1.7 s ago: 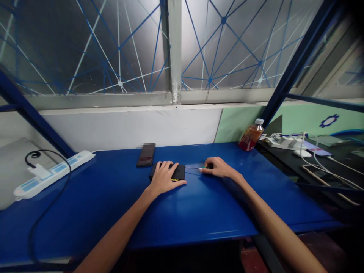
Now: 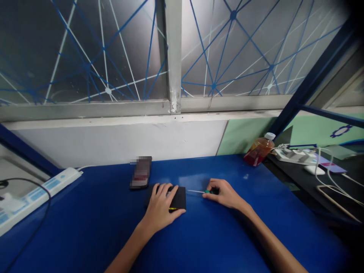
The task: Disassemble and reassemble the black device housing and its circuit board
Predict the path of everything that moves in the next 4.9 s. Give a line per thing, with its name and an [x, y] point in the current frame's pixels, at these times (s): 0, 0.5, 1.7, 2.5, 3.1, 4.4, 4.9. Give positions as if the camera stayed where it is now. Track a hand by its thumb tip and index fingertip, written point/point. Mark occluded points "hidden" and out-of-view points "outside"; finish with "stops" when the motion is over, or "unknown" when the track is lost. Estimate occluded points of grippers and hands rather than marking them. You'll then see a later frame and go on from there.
green and black screwdriver: [206, 193] [207, 191] [204, 192] [204, 191] [205, 192] [206, 190] [213, 180]
left hand: [183, 210]/[180, 189] [182, 210]/[179, 189] [196, 206]/[187, 189] [195, 208]/[188, 189] [194, 208]/[188, 189] [196, 210]/[191, 194] [199, 226]/[199, 194]
right hand: [204, 195]/[210, 196] [203, 196]/[208, 195] [201, 196]/[205, 190] [203, 191]/[207, 190] [201, 194]/[207, 192] [206, 195]/[208, 190] [212, 185]/[215, 183]

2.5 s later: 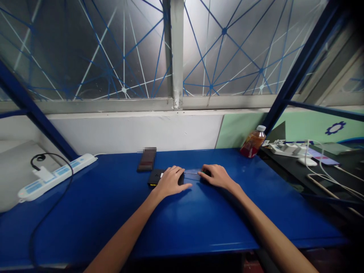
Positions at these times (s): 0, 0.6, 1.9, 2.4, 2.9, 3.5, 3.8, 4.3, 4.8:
green and black screwdriver: [201, 174] [202, 175] [203, 173] [209, 165] [203, 182] stops
left hand: [192, 185]/[187, 172] [191, 185]/[187, 172] [193, 186]/[190, 174] [195, 199]/[196, 174] [186, 189]/[187, 173] [185, 189]/[186, 173] [186, 189]/[187, 173] [186, 188]/[185, 172] [185, 184]/[184, 169]
right hand: [200, 173]/[203, 174] [198, 175]/[203, 176] [202, 177]/[204, 173] [208, 168]/[211, 167] [205, 186]/[209, 186] [204, 186]/[208, 186] [204, 186]/[207, 186] [201, 183]/[205, 184] [199, 181]/[205, 184]

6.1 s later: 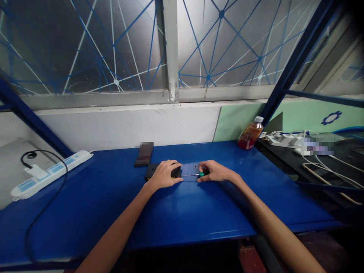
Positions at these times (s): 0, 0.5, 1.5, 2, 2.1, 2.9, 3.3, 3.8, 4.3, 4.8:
green and black screwdriver: [200, 174] [200, 174] [200, 173] [200, 174] [199, 173] [200, 173] [201, 174] [204, 170] [211, 160] [209, 160]
left hand: [183, 179]/[183, 165] [183, 179]/[183, 165] [180, 179]/[184, 177] [181, 178]/[183, 177] [181, 179]/[183, 178] [182, 179]/[182, 178] [182, 178]/[183, 177] [184, 172]/[185, 174] [195, 167]/[196, 165] [173, 176]/[176, 168]
right hand: [198, 182]/[203, 174] [198, 180]/[206, 177] [198, 173]/[203, 176] [198, 179]/[202, 174] [197, 174]/[203, 175] [198, 176]/[206, 177] [199, 181]/[205, 174] [203, 176]/[208, 170] [208, 164]/[214, 161] [207, 165]/[213, 162]

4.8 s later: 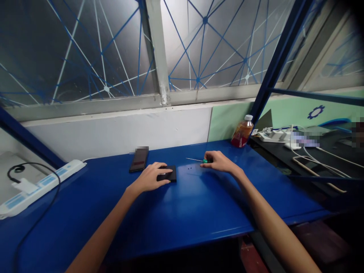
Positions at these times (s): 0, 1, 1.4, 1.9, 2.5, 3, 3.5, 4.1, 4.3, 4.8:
black device housing: [159, 175] [168, 181] [165, 181] [164, 179] [163, 178] stops
green and black screwdriver: [204, 161] [202, 163] [197, 175] [199, 177] [198, 174] [198, 174] [198, 175] [198, 175] [198, 175] [197, 171]
left hand: [169, 180]/[172, 171] [171, 171]/[175, 167] [167, 169]/[170, 166] [164, 164]/[163, 170] [162, 163]/[161, 170] [162, 163]/[161, 170] [162, 164]/[162, 170] [162, 164]/[161, 170] [162, 165]/[161, 170] [168, 168]/[165, 171]
right hand: [202, 165]/[208, 163] [200, 167]/[206, 165] [196, 177]/[203, 179] [199, 179]/[206, 180] [196, 177]/[204, 179] [196, 177]/[204, 179] [196, 177]/[205, 178] [196, 178]/[204, 179] [195, 181]/[204, 179] [194, 168]/[202, 174]

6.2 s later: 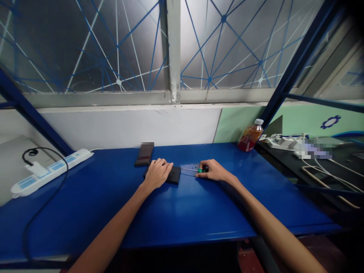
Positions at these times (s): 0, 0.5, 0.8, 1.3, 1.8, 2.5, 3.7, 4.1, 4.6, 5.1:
left hand: [171, 165]/[170, 169] [172, 165]/[170, 169] [172, 165]/[171, 169] [172, 165]/[170, 168] [171, 166]/[170, 168] [172, 166]/[171, 168] [179, 186]/[177, 167] stops
right hand: [196, 176]/[202, 172] [195, 173]/[204, 175] [196, 175]/[201, 170] [196, 173]/[204, 172] [196, 167]/[204, 174] [195, 175]/[202, 171] [196, 174]/[203, 174] [196, 169]/[202, 173] [195, 172]/[202, 172] [196, 175]/[202, 171]

